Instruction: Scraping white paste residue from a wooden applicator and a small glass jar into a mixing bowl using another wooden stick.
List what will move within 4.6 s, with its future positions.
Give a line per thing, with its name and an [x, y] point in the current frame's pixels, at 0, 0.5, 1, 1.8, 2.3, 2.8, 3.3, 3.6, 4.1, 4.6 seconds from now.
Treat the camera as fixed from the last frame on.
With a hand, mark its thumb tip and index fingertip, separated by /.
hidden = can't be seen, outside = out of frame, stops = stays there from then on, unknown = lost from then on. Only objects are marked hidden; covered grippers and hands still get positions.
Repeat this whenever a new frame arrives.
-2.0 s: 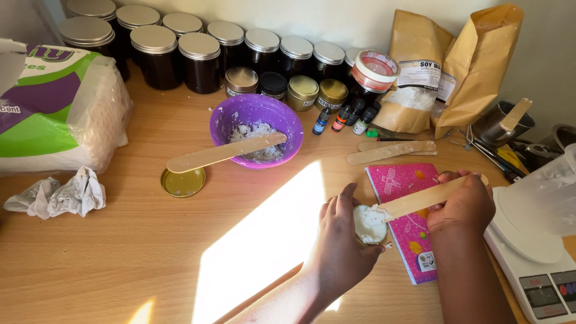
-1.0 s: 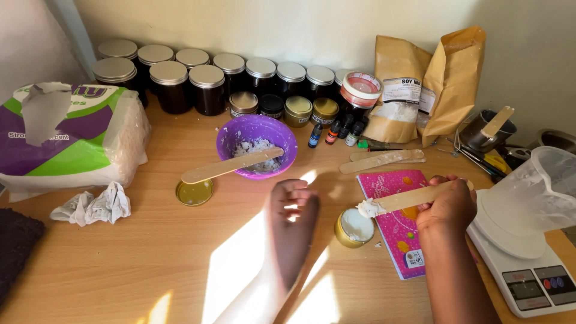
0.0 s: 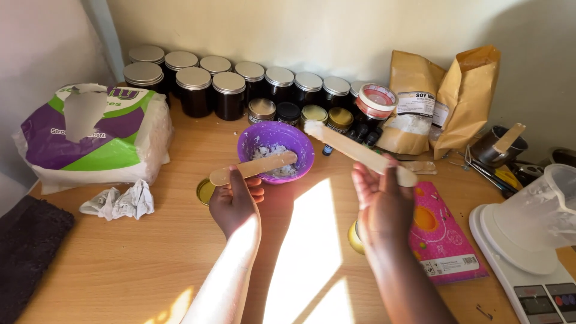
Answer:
wide wooden stick: [362, 154] [304, 164] [312, 166] [335, 176] [303, 167] [315, 183] [317, 169] [297, 184] [304, 175] [301, 172]
wide wooden stick: [254, 167] [256, 166] [266, 167] [253, 160] [260, 166] [244, 159] [240, 162] [243, 163] [235, 166] [234, 170]
left hand: [233, 170]/[251, 180] [232, 168]/[250, 170] [239, 165]/[253, 161] [224, 166]/[233, 157] [232, 165]/[243, 159] [219, 164]/[227, 155] [235, 164]/[239, 165] [217, 177]/[227, 166] [213, 181]/[217, 171] [214, 186]/[216, 178]
right hand: [394, 166]/[384, 157] [315, 184]/[317, 175] [312, 179]/[324, 185] [336, 183]/[353, 177] [304, 183]/[301, 172] [325, 198]/[326, 197] [341, 182]/[336, 181] [322, 191]/[313, 193] [322, 184]/[318, 190] [316, 181]/[313, 187]

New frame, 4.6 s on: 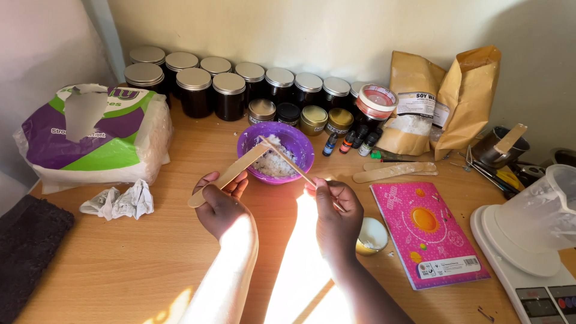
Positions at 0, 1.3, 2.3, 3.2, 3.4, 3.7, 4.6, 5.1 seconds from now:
wide wooden stick: [301, 173] [282, 182] [330, 156] [404, 163] [441, 181] [444, 193] [466, 200] [466, 199]
wide wooden stick: [234, 171] [239, 167] [233, 153] [249, 167] stops
small gold jar of white paste: [371, 237] [371, 237] [371, 237] [371, 237] [371, 237] [367, 230] [359, 232] [359, 232]
left hand: [214, 186]/[216, 178] [221, 178]/[227, 170] [219, 170]/[222, 156] [229, 182]/[224, 194] [353, 234]/[330, 212] [378, 260]/[351, 203] [386, 266]/[391, 257] [391, 266]/[396, 259]
right hand: [316, 182]/[313, 187] [303, 193]/[306, 199] [359, 172]/[350, 164] [467, 167]/[460, 154] [509, 165]/[499, 148] [505, 163]/[492, 155] [511, 191]/[525, 185] [517, 187]/[527, 181]

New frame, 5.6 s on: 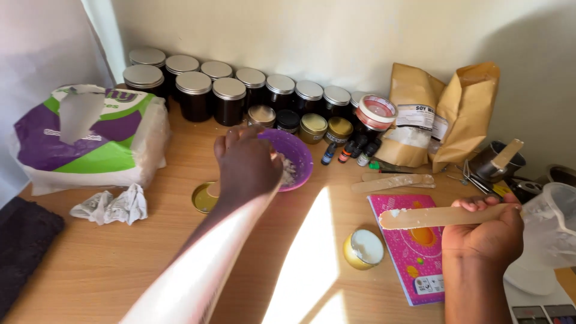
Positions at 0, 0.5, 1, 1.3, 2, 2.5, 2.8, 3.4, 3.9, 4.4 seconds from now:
wide wooden stick: [448, 216] [439, 221] [438, 223] [437, 223] [439, 224] [461, 225] [466, 229] [450, 232] [441, 231] [442, 230]
small gold jar of white paste: [364, 249] [364, 249] [364, 249] [364, 249] [364, 249] [378, 259] stops
left hand: [278, 158]/[273, 156] [262, 162]/[272, 160] [286, 156]/[274, 159] [280, 167]/[282, 170] [293, 176]/[306, 137] [378, 286]/[357, 211] [390, 279]/[356, 205] [387, 277]/[375, 222] [385, 281]/[373, 244] [386, 282]/[372, 246]
right hand: [501, 205]/[507, 200] [481, 217]/[496, 205] [484, 216]/[493, 204] [484, 215]/[493, 204] [488, 216]/[496, 205] [520, 212]/[521, 205] [538, 205]/[524, 201] [507, 207]/[495, 213] [500, 209]/[489, 212] [500, 205]/[491, 208]

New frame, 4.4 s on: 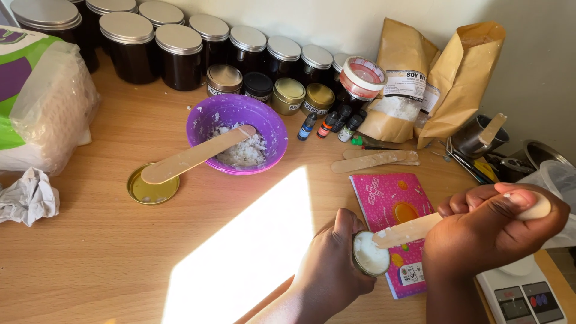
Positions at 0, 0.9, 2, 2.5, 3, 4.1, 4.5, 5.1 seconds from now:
wide wooden stick: [447, 223] [433, 218] [432, 217] [465, 227] [457, 229] [421, 211] [431, 217] [464, 235]
left hand: [373, 279]/[357, 237] [369, 281]/[357, 236] [363, 276]/[364, 223] [368, 274]/[364, 212] [376, 276]/[360, 205] [376, 286]/[365, 231] [363, 281]/[362, 210] [373, 272]/[362, 207]
right hand: [532, 194]/[511, 195] [508, 183]/[487, 184] [478, 181]/[475, 183] [558, 207]/[522, 205] [545, 204]/[510, 207] [484, 174]/[460, 181] [484, 180]/[471, 189] [559, 217]/[509, 217]

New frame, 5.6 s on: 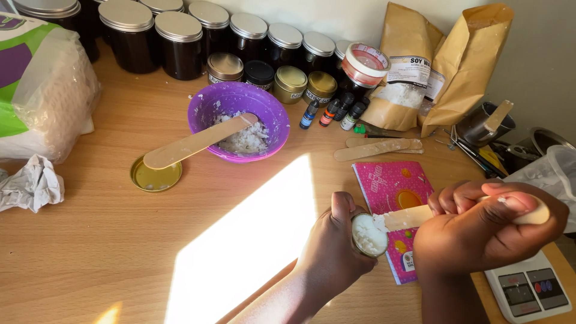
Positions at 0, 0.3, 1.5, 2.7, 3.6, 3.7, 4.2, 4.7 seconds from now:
wide wooden stick: [447, 214] [447, 210] [433, 200] [466, 212] [465, 212] [461, 212] [456, 219] [470, 209]
left hand: [373, 260]/[354, 215] [372, 257]/[354, 216] [375, 258]/[355, 219] [364, 260]/[369, 207] [365, 258]/[359, 187] [367, 256]/[358, 187] [366, 258]/[361, 200] [363, 256]/[363, 202]
right hand: [527, 197]/[503, 197] [527, 191]/[500, 190] [496, 164]/[475, 171] [533, 192]/[530, 199] [549, 192]/[521, 203] [549, 193]/[518, 199] [536, 216]/[502, 209] [558, 192]/[520, 195]

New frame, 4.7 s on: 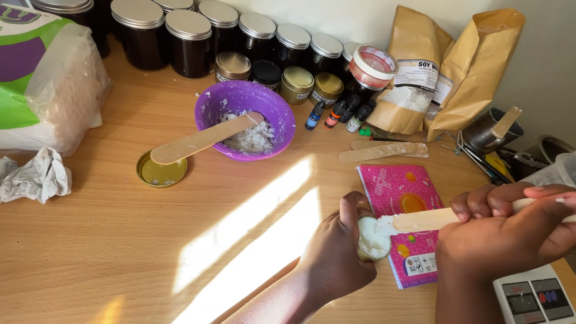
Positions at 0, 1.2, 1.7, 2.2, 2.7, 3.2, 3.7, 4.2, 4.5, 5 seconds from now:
wide wooden stick: [477, 214] [461, 207] [430, 196] [427, 202] [469, 214] [446, 212] [433, 197] [433, 196] [404, 136] [338, 102]
small gold jar of white paste: [373, 239] [373, 240] [372, 240] [375, 240] [375, 238] [373, 237] [371, 237] [369, 230] [309, 144] [248, 93]
left hand: [366, 259]/[367, 204] [364, 259]/[359, 220] [363, 257]/[357, 220] [370, 271]/[369, 209] [379, 262]/[371, 204] [373, 261]/[361, 214] [374, 260]/[360, 216] [375, 252]/[356, 199] [332, 163]/[313, 94] [227, 111]/[257, 43]
right hand: [568, 199]/[529, 202] [548, 189]/[512, 188] [492, 159]/[466, 169] [473, 164]/[464, 171] [563, 194]/[516, 197] [516, 197]/[492, 195] [499, 165]/[471, 173] [479, 161]/[468, 165] [464, 120]/[450, 116] [371, 84]/[355, 101]

